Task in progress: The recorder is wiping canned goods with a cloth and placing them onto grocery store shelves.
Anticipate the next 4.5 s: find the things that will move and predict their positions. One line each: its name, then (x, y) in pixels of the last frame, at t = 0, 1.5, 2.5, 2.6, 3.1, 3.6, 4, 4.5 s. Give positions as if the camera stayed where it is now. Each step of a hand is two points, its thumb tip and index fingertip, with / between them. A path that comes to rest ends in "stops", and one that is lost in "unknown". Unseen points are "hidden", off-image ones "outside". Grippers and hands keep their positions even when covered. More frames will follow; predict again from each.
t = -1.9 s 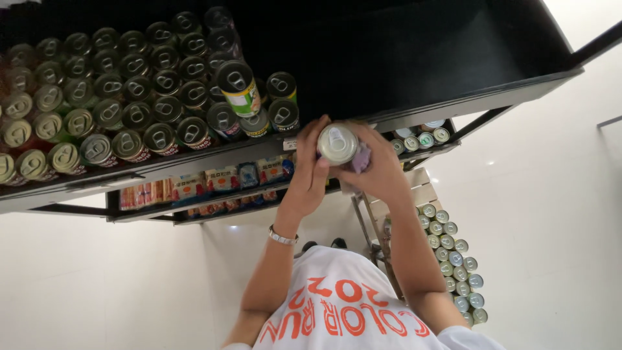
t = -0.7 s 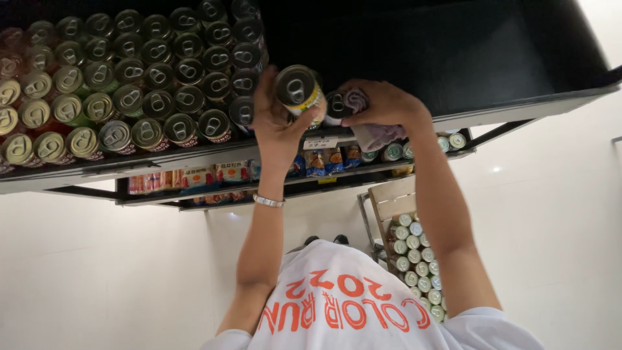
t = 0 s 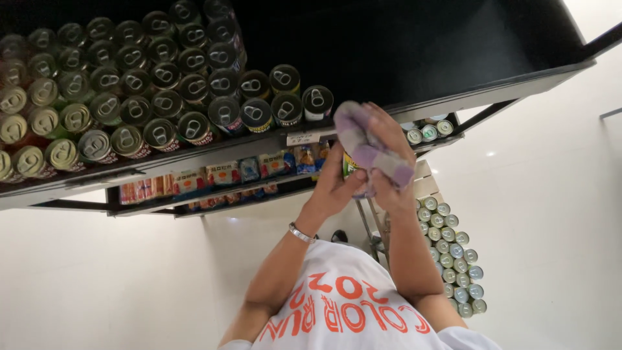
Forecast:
purple and grey striped cloth: (371, 148) (327, 177) (373, 161) (369, 160) (363, 157) (394, 187) (429, 281) (441, 279)
green and yellow labeled can: (352, 165) (292, 215) (331, 88) (320, 59) (314, 78) (310, 93) stops
left hand: (363, 174)/(352, 139) (291, 235)/(270, 205) (347, 112)/(323, 67) (341, 81)/(315, 39) (338, 88)/(326, 59) (414, 143)/(425, 119) (440, 240)/(447, 229) (399, 240)/(413, 219)
right hand: (361, 169)/(361, 131) (338, 192)/(322, 179) (397, 170)/(386, 161) (394, 171)/(380, 157) (381, 160)/(377, 155) (397, 198)/(400, 188) (435, 286)/(434, 284) (436, 279)/(443, 283)

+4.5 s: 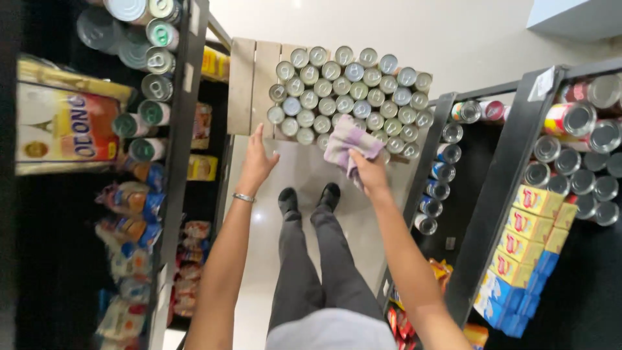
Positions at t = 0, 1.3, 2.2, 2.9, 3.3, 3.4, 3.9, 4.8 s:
purple and grey striped cloth: (350, 144) (312, 213) (202, 275) (114, 270) (59, 264) (31, 269) (59, 257) (273, 138)
green and yellow labeled can: (276, 116) (285, 274) (166, 246) outside outside outside outside outside
left hand: (280, 158)/(263, 125) (290, 280)/(288, 242) (71, 303)/(1, 209) outside outside outside outside (165, 200)/(127, 167)
right hand: (343, 154)/(357, 142) (308, 230)/(311, 216) (172, 293)/(176, 188) (68, 238)/(55, 237) (17, 252)/(10, 253) (4, 252)/(8, 243) (32, 244)/(28, 215) (275, 143)/(272, 138)

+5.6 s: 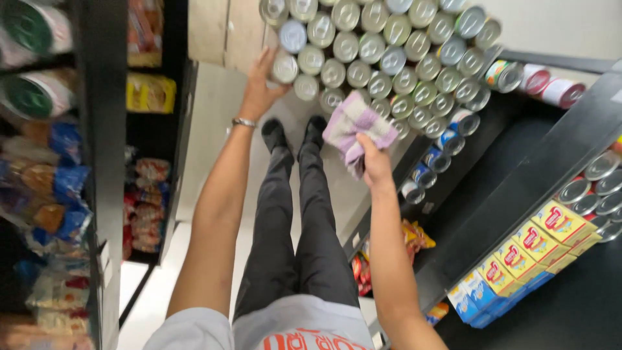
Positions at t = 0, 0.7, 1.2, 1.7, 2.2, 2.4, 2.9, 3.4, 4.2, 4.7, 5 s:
purple and grey striped cloth: (358, 130) outside outside hidden hidden hidden hidden hidden hidden hidden hidden
blue and white labeled can: (284, 68) (304, 263) hidden hidden hidden hidden hidden hidden hidden hidden hidden
left hand: (290, 90)/(278, 52) (327, 312)/(299, 222) unknown
right hand: (362, 139)/(360, 131) outside/(378, 321) outside unknown

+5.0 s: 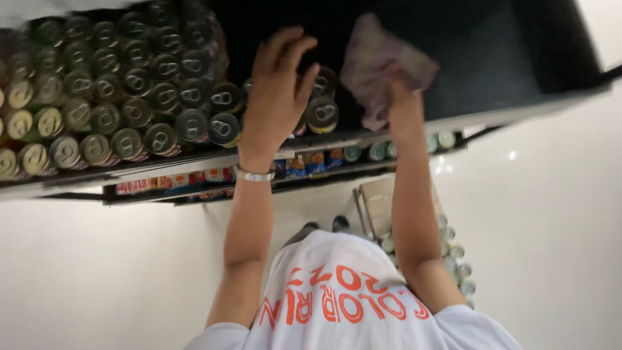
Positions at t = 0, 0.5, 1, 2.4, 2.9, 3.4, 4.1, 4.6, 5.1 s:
purple and grey striped cloth: (383, 68) (495, 254) (424, 280) (472, 304) (467, 247) (502, 217) (418, 228) (350, 212) (303, 147)
green and yellow labeled can: (411, 207) (411, 207) (411, 207) (481, 279) (470, 244) (469, 245) (409, 272) (304, 257) (204, 110)
left hand: (319, 68)/(318, 44) (418, 218)/(432, 198) (391, 223)/(407, 206) (491, 294)/(502, 259) (491, 241)/(498, 223) (495, 257)/(502, 222) (424, 303)/(392, 255) (318, 280)/(271, 235) (217, 121)/(170, 79)
right hand: (393, 70)/(385, 81) (486, 260)/(487, 256) (421, 283)/(424, 281) (456, 300)/(493, 297) (437, 256)/(445, 247) (493, 248)/(474, 223) (430, 244)/(414, 225) (357, 218)/(337, 210) (314, 163)/(316, 139)

